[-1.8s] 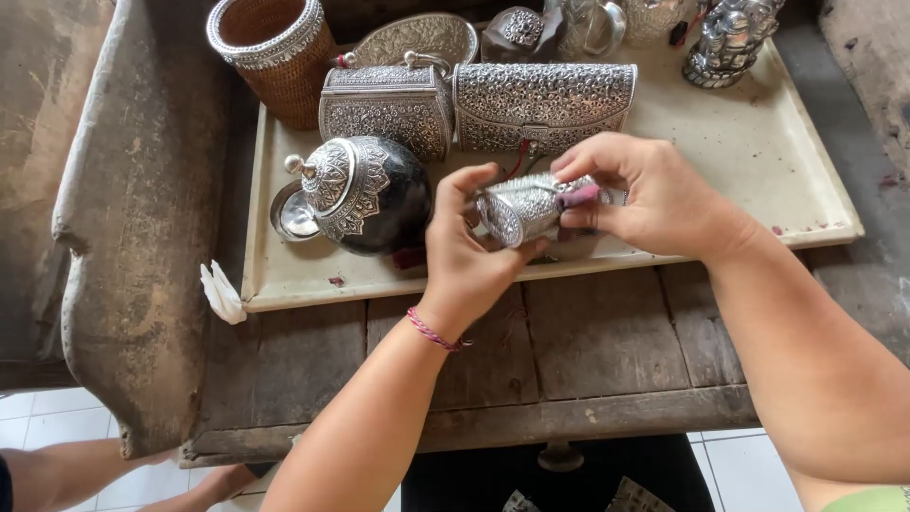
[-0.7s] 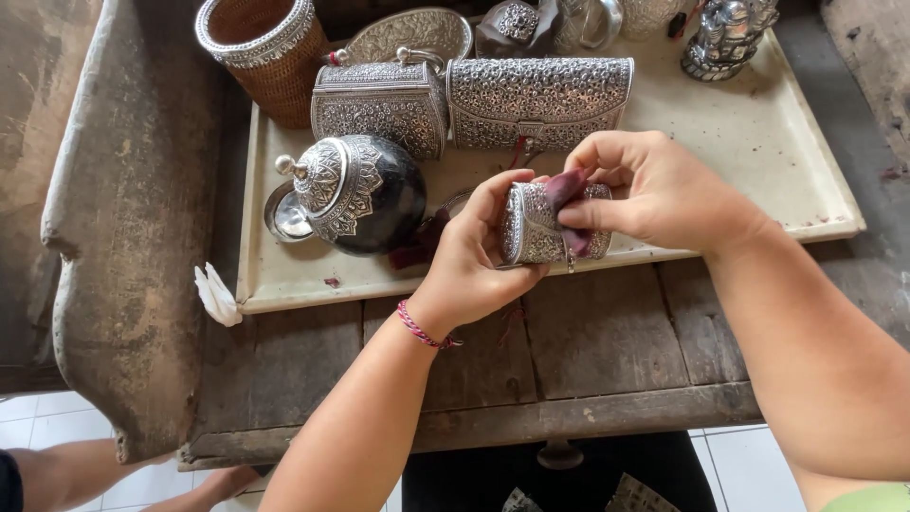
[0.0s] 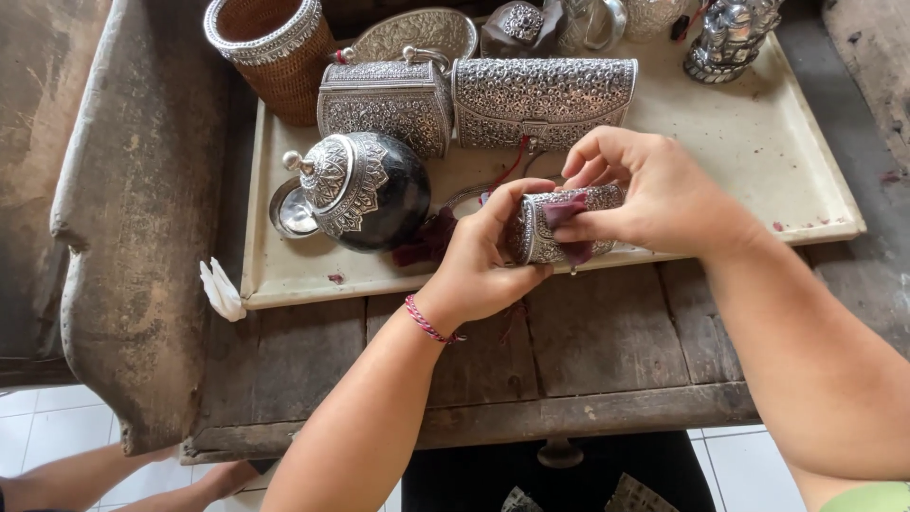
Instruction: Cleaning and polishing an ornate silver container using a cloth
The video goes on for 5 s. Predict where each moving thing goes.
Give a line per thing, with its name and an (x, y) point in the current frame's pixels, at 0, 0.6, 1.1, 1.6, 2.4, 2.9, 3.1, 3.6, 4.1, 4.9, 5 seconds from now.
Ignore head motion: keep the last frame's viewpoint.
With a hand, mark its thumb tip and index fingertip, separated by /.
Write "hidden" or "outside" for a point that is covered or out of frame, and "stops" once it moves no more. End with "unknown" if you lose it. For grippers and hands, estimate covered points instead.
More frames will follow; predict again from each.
small ornate silver purse-shaped box: (570, 223) (563, 225) (563, 224) (561, 227) (562, 231) (566, 247) (566, 246) (569, 234) (561, 232) (563, 227) (564, 225)
maroon polishing cloth: (569, 223) (551, 215) (599, 203) (610, 217) (592, 201) (591, 218) (598, 215) (570, 224) (561, 227) (602, 212) (589, 207)
left hand: (549, 266)/(553, 190) (558, 263)/(551, 190) (559, 269)/(550, 193) (550, 270)/(547, 197) (543, 268)/(551, 199) (528, 277)/(567, 219) (529, 277)/(568, 213) (544, 274)/(551, 226) (547, 261)/(546, 213) (553, 270)/(547, 210) (549, 269)/(544, 211)
right hand: (558, 238)/(567, 183) (540, 226)/(552, 186) (591, 216)/(582, 194) (611, 227)/(578, 198) (590, 223)/(591, 201) (588, 238)/(587, 220) (595, 241)/(588, 215) (556, 264)/(551, 228) (533, 254)/(544, 217) (588, 228)/(568, 194) (574, 228)/(570, 196)

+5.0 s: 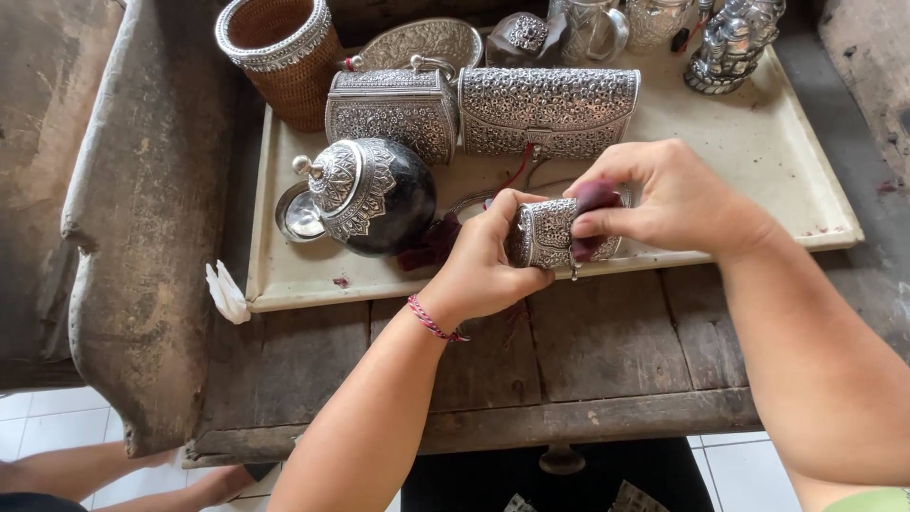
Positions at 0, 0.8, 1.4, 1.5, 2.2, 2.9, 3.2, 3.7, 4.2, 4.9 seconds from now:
small ornate silver purse-shaped box: (566, 230) (564, 236) (550, 211) (544, 207) (542, 203) (538, 211) (540, 209) (547, 219) (565, 235) (562, 239)
maroon polishing cloth: (591, 213) (560, 214) (600, 181) (597, 194) (585, 222) (599, 206) (574, 235) (588, 239) (565, 224) (599, 233)
left hand: (551, 274)/(547, 216) (544, 273)/(545, 208) (544, 249)/(530, 185) (541, 240)/(527, 176) (529, 233)/(509, 166) (528, 233)/(519, 174) (524, 233)/(515, 172) (537, 255)/(529, 183) (557, 273)/(550, 186) (549, 271)/(551, 199)
right hand: (576, 234)/(572, 203) (548, 229)/(557, 202) (574, 206)/(570, 190) (579, 232)/(571, 176) (561, 246)/(558, 161) (589, 226)/(554, 185) (560, 259)/(549, 185) (578, 257)/(554, 207) (548, 240)/(563, 215) (598, 269)/(542, 209)

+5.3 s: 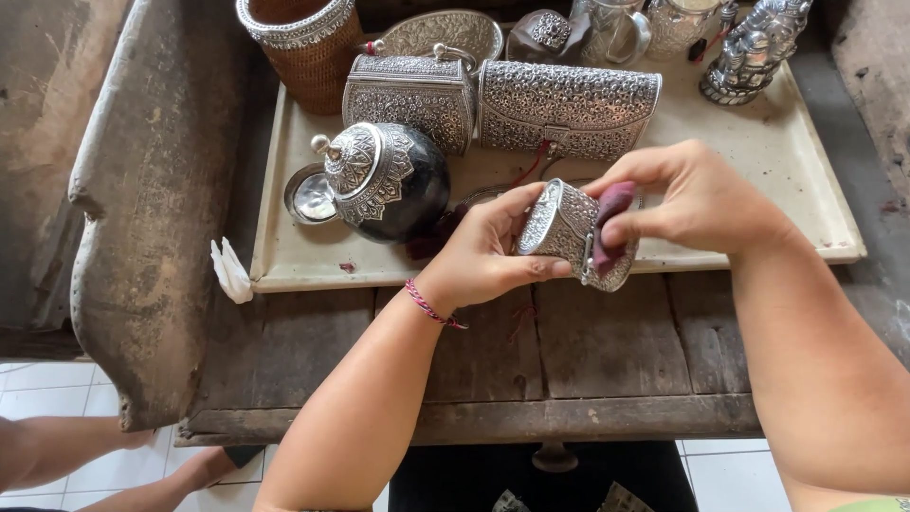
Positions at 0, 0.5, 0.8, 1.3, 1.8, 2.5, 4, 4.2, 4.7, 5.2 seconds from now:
maroon polishing cloth: (613, 223) (552, 246) (572, 231) (593, 241) (582, 204) (565, 222) (611, 215) (603, 215) (622, 210) (615, 188)
left hand: (565, 275)/(567, 193) (577, 274)/(579, 205) (582, 277)/(582, 203) (576, 284)/(581, 202) (570, 269)/(566, 186) (563, 264)/(563, 194) (566, 268)/(557, 201) (562, 267)/(556, 201) (561, 264)/(551, 199) (564, 249)/(553, 187)
right hand: (603, 241)/(585, 194) (544, 249)/(564, 205) (568, 242)/(562, 177) (610, 235)/(585, 187) (589, 223)/(591, 193) (547, 247)/(564, 197) (605, 236)/(583, 201) (588, 244)/(579, 201) (612, 234)/(578, 194) (604, 190)/(604, 177)

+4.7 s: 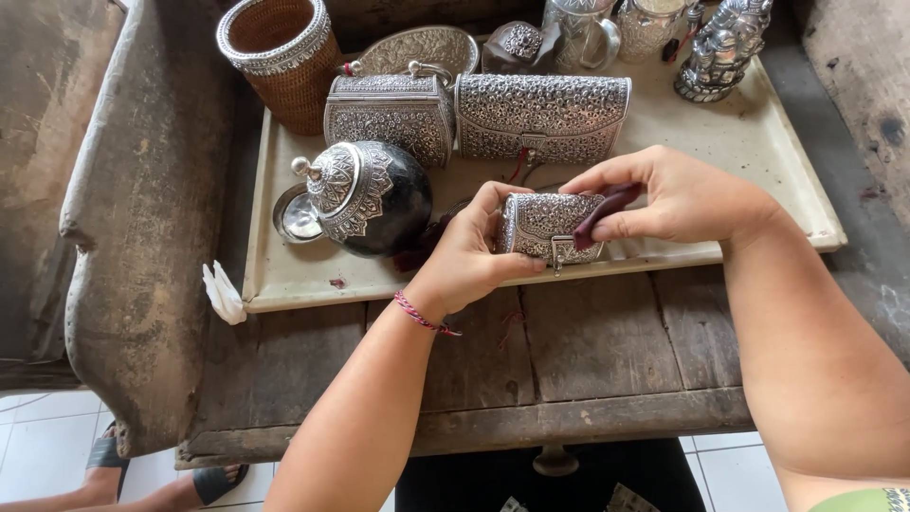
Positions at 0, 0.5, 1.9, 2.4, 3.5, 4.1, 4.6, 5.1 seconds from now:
maroon polishing cloth: (603, 213) (596, 192) (580, 218) (568, 201) (579, 240) (600, 214) (567, 203) (556, 222)
left hand: (546, 269)/(532, 206) (548, 254)/(535, 194) (534, 214)/(524, 186) (537, 215)/(525, 187) (541, 216)/(530, 188) (538, 228)/(534, 201) (544, 251)/(537, 194) (544, 264)/(539, 203)
right hand: (595, 238)/(559, 200) (585, 195)/(584, 181) (551, 256)/(546, 195) (539, 227)/(544, 199) (552, 282)/(540, 191) (589, 233)/(563, 192) (546, 231)/(546, 203) (538, 223)/(545, 208)

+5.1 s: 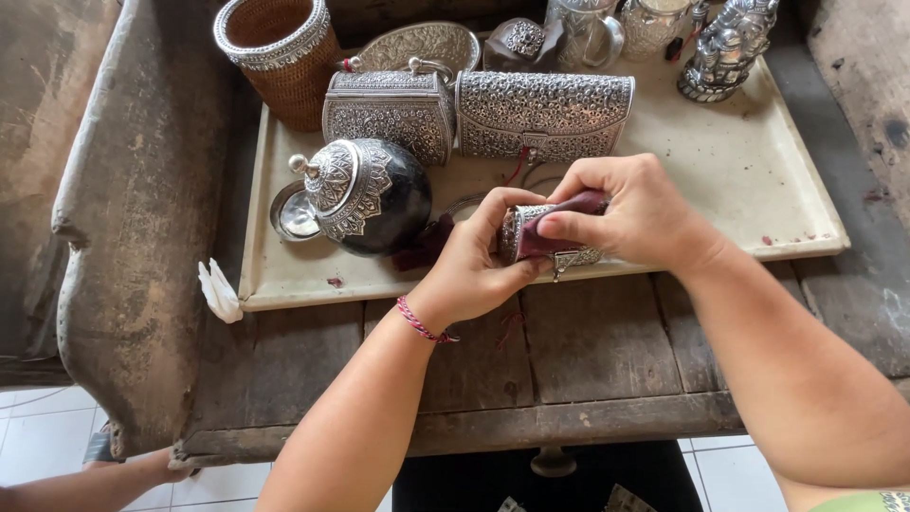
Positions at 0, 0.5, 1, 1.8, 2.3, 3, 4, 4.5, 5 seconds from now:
maroon polishing cloth: (557, 223) (559, 238) (537, 240) (550, 219) (572, 216) (606, 219) (602, 212) (598, 219) (581, 211)
left hand: (545, 265)/(540, 204) (549, 280)/(560, 219) (548, 280)/(549, 232) (545, 268)/(539, 224) (544, 258)/(536, 205) (546, 258)/(542, 213) (546, 254)/(541, 210) (546, 245)/(537, 204) (539, 224)/(529, 208)
right hand: (538, 224)/(546, 209) (540, 241)/(559, 230) (525, 229)/(549, 226) (526, 216)/(533, 215) (548, 226)/(537, 201) (593, 236)/(566, 203) (592, 224)/(568, 201) (586, 237)/(569, 201) (549, 247)/(538, 187)

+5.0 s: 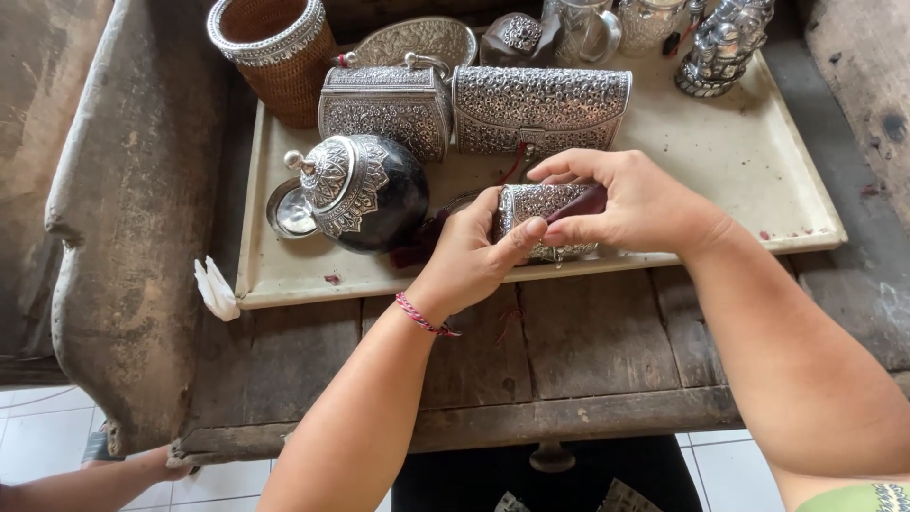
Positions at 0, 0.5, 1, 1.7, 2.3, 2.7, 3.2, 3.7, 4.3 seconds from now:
maroon polishing cloth: (579, 206) (571, 199) (554, 226) (536, 214) (561, 217) (553, 210) (540, 232) (546, 233) (534, 215)
left hand: (536, 219)/(526, 203) (536, 213)/(524, 191) (549, 259)/(527, 174) (555, 264)/(532, 184) (551, 263)/(538, 196) (548, 261)/(535, 184) (549, 258)/(539, 181) (547, 260)/(536, 188) (546, 266)/(539, 184)
right hand: (547, 243)/(535, 182) (539, 211)/(545, 196) (535, 251)/(535, 223) (521, 221)/(536, 179) (570, 236)/(553, 210) (553, 219)/(566, 181) (537, 245)/(537, 189) (540, 247)/(535, 190) (529, 217)/(542, 190)

